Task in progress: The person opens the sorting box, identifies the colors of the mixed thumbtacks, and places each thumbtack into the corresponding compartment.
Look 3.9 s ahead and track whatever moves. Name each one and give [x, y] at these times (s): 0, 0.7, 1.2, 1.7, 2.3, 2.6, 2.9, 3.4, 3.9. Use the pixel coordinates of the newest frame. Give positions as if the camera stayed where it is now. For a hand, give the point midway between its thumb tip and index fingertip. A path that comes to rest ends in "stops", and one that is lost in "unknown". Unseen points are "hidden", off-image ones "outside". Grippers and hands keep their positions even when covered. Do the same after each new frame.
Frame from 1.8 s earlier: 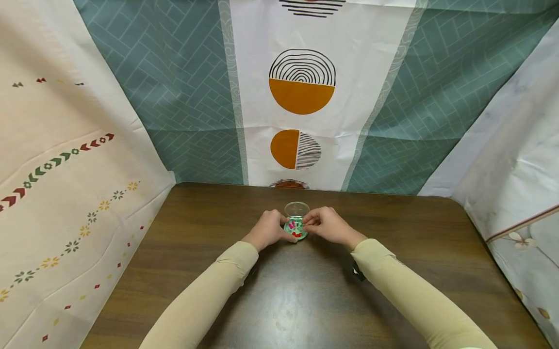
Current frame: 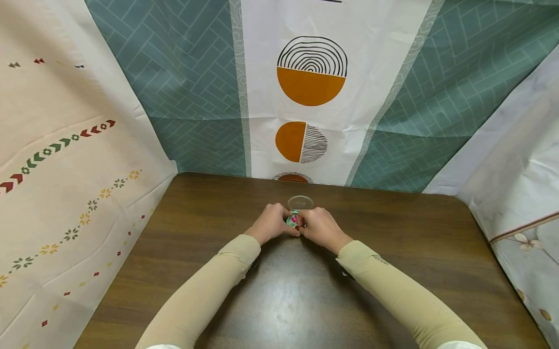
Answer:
left hand: [296, 229] [294, 230] [295, 225] [294, 224] [294, 224] [293, 224] [293, 226] [291, 227] [286, 216]
right hand: [299, 228] [301, 224] [313, 195] [308, 200] [307, 210] [306, 215] [306, 218] [305, 221] [299, 220]

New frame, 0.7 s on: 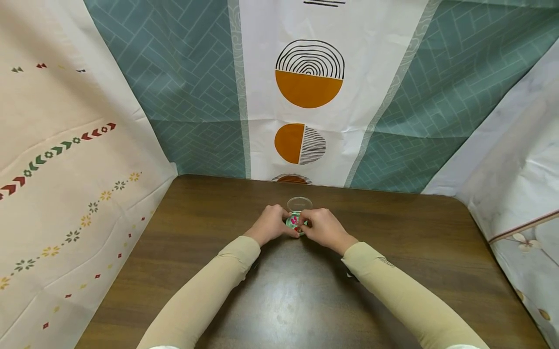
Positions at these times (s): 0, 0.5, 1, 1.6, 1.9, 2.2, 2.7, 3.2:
left hand: [294, 231] [294, 226] [294, 225] [293, 225] [292, 226] [293, 227] [290, 228] [286, 217]
right hand: [300, 225] [313, 196] [308, 201] [306, 211] [305, 216] [305, 219] [304, 222] [298, 221]

